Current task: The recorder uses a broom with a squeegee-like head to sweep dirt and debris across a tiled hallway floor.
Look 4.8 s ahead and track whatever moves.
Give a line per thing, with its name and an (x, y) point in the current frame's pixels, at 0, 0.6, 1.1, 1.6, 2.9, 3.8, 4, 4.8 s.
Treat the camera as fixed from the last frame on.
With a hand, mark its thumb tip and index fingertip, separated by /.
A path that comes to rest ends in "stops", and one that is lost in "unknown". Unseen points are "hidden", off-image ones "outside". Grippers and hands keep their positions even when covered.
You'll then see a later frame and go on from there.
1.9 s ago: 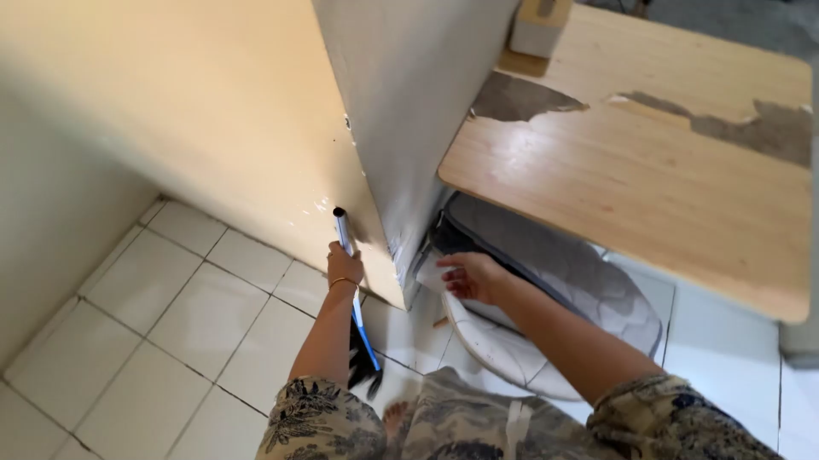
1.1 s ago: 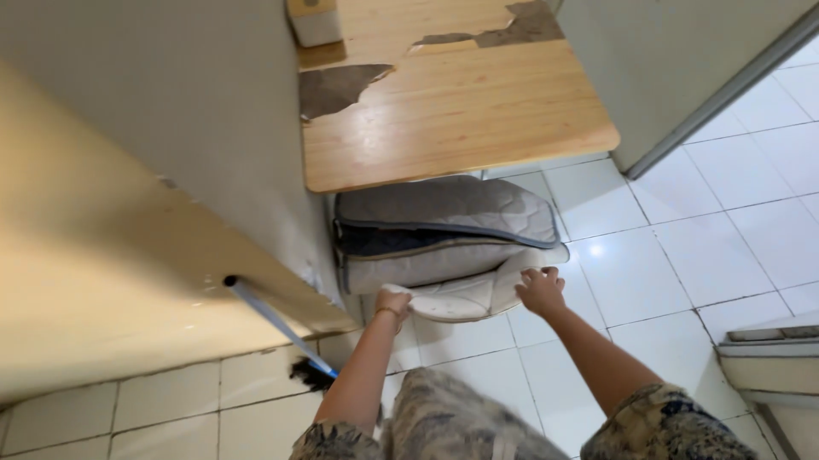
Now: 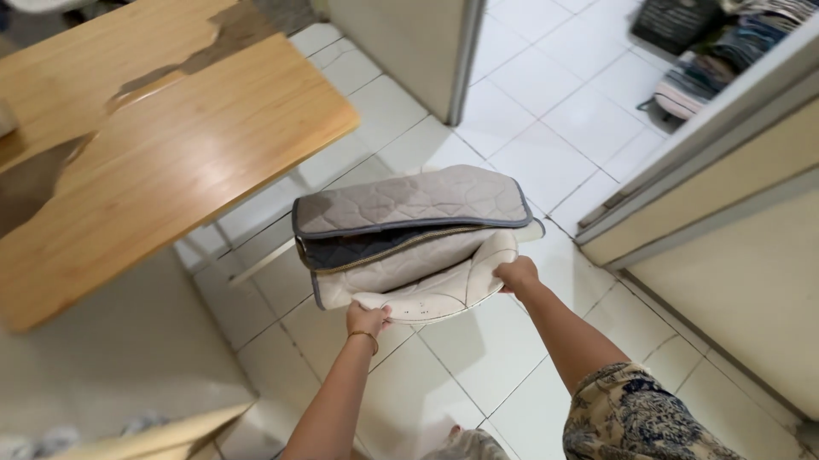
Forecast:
blue broom with black bristles and pale handle: outside outside outside outside outside (238, 431) (310, 370) (276, 360)
white chair with folded gray quilted mats: (416, 253) (471, 170) (471, 116) (479, 102) hidden (398, 222) stops
left hand: (388, 306)/(374, 302) (404, 196)/(393, 185) (413, 147)/(407, 140) (419, 127)/(412, 119) outside outside outside (128, 426)/(135, 417)
right hand: (494, 272)/(502, 272) (512, 208)/(519, 216) (510, 163)/(518, 174) (509, 149)/(515, 162) (254, 435)/(226, 434) (210, 435)/(222, 442) (283, 381)/(271, 392) (231, 415)/(236, 419)

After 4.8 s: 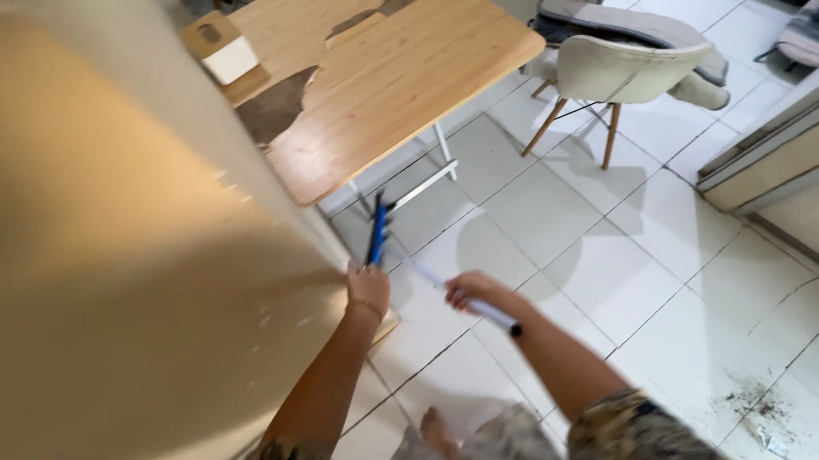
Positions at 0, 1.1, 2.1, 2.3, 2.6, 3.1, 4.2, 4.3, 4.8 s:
blue broom with black bristles and pale handle: (429, 276) (471, 277) (706, 365) (592, 316) (491, 338) (708, 392) (517, 297) (562, 311) (539, 267)
left hand: (380, 281)/(378, 278) (453, 262)/(452, 247) (553, 234)/(556, 219) (556, 235)/(559, 220) (522, 246)/(524, 231) (524, 248)/(523, 228) (456, 215)/(450, 195) (467, 208)/(465, 184) (492, 196)/(498, 172)
right hand: (447, 287)/(448, 292) (506, 292)/(503, 300) (719, 382)/(712, 387) (631, 345)/(619, 343) (520, 367)/(523, 375) (723, 422)/(723, 426) (542, 308)/(540, 311) (585, 322)/(586, 340) (543, 278)/(544, 278)

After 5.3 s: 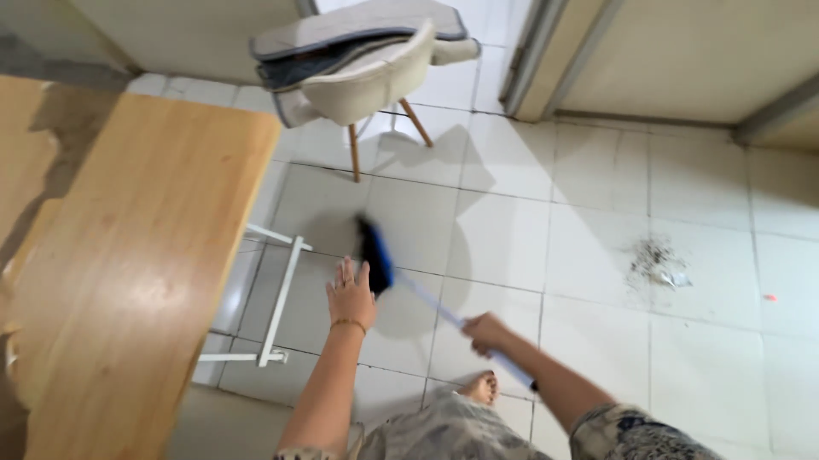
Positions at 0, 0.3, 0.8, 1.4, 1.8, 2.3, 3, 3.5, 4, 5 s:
blue broom with black bristles and pale handle: (435, 307) (577, 286) (512, 300) (601, 279) (445, 240) (526, 196) (648, 241) (721, 285) (794, 291) (692, 351)
left hand: (371, 295)/(365, 265) (432, 252)/(433, 220) (489, 233)/(496, 199) (443, 206)/(448, 176) (405, 185)/(413, 164) (452, 159)/(461, 144) (629, 165)/(645, 152) (715, 153)/(739, 148) (750, 167)/(778, 172) outside
right hand: (463, 329)/(462, 322) (597, 325)/(594, 312) (537, 323)/(528, 317) (607, 314)/(605, 313) (463, 263)/(458, 256) (531, 222)/(532, 217) (662, 279)/(656, 274) (710, 316)/(707, 316) (767, 310)/(770, 320) (650, 348)/(652, 350)

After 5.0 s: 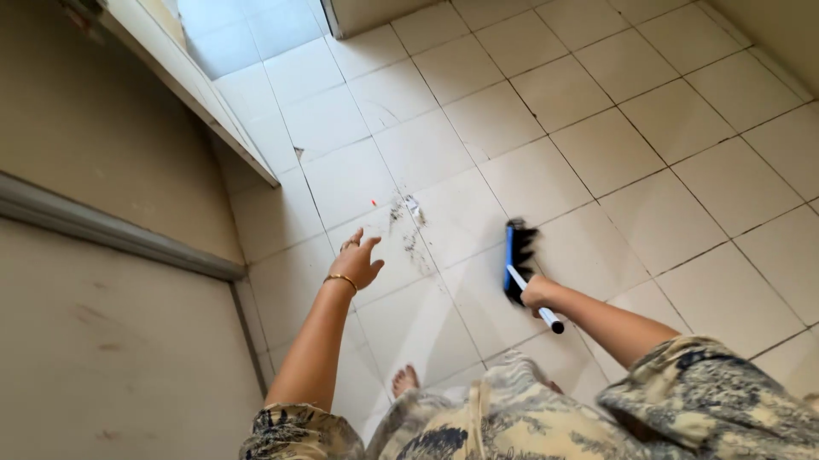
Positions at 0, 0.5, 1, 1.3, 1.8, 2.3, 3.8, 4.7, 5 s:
blue broom with black bristles and pale handle: (523, 284) (501, 290) (521, 371) (417, 292) (424, 255) (374, 271) (455, 255) (464, 222) (513, 236)
left hand: (382, 267)/(379, 242) (357, 252)/(359, 229) (364, 249)/(371, 224) (327, 217)/(337, 195) (310, 188)/(321, 169) (293, 177)/(306, 160) (373, 187)/(388, 171) (444, 196)/(460, 179) (479, 202)/(498, 189)
right hand: (549, 317)/(544, 310) (521, 322)/(522, 326) (535, 419)/(535, 403) (414, 316)/(421, 314) (428, 290)/(435, 293) (362, 301)/(366, 301) (447, 292)/(456, 290) (463, 247)/(466, 253) (506, 274)/(514, 271)

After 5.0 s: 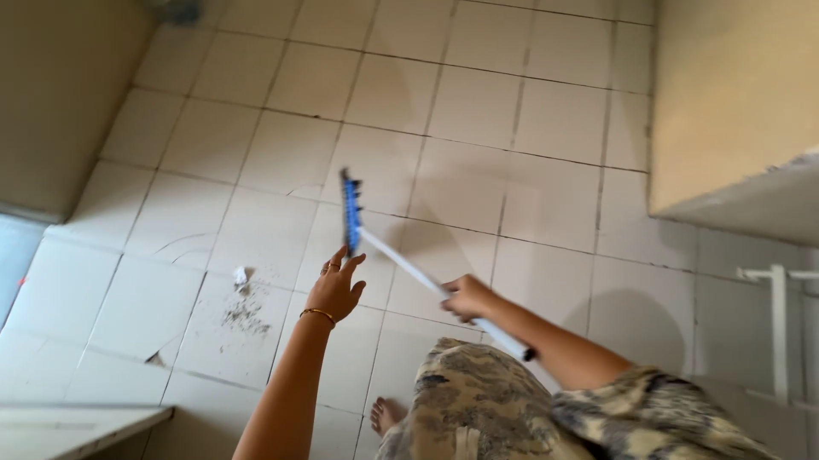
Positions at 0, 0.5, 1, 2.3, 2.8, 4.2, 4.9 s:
blue broom with black bristles and pale handle: (412, 270) (638, 239) (628, 233) (535, 228) (682, 250) (629, 138) (536, 164)
left hand: (361, 287)/(362, 258) (415, 254)/(425, 229) (397, 250)/(405, 227) (427, 204)/(438, 178) (506, 190)/(514, 166) (506, 96)/(514, 70) (486, 101)/(485, 79)
right hand: (442, 307)/(442, 292) (622, 270)/(629, 270) (588, 279)/(590, 277) (563, 280)/(573, 282) (673, 285)/(677, 287) (656, 172)/(652, 179) (569, 190)/(567, 190)

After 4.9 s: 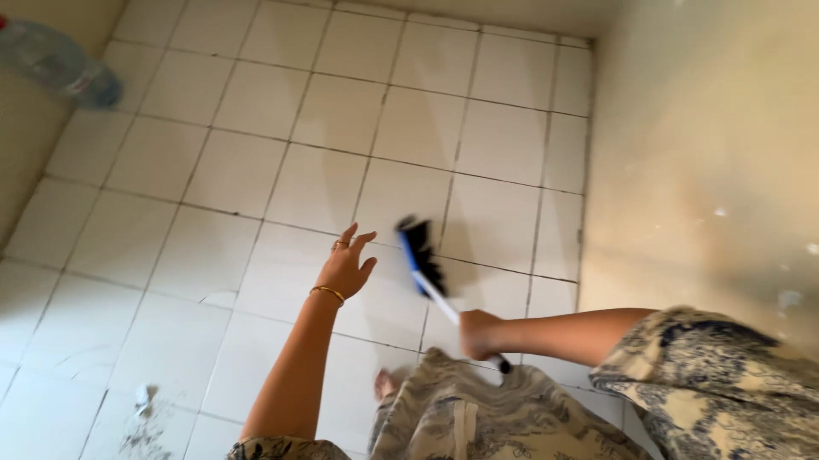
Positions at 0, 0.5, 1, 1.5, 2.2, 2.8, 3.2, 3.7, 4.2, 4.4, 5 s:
blue broom with black bristles and pale handle: (445, 307) (426, 243) (612, 218) (494, 202) (537, 116) (568, 115) (502, 71) (628, 99) (470, 52) (477, 15) outside
left hand: (374, 262)/(373, 235) (398, 212)/(403, 186) (480, 148)/(487, 123) (449, 132)/(448, 105) (519, 47)/(527, 23) (502, 44)/(504, 24) (517, 39)/(522, 18) (538, 19)/outside outside outside outside
right hand: (476, 345)/(477, 339) (466, 275)/(460, 269) (607, 251)/(610, 254) (523, 237)/(524, 235) (584, 149)/(577, 146) (572, 148)/(574, 149) (535, 90)/(530, 97) (636, 130)/(638, 134) (497, 83)/(497, 85) (505, 44)/(502, 51) (610, 3)/(611, 11)

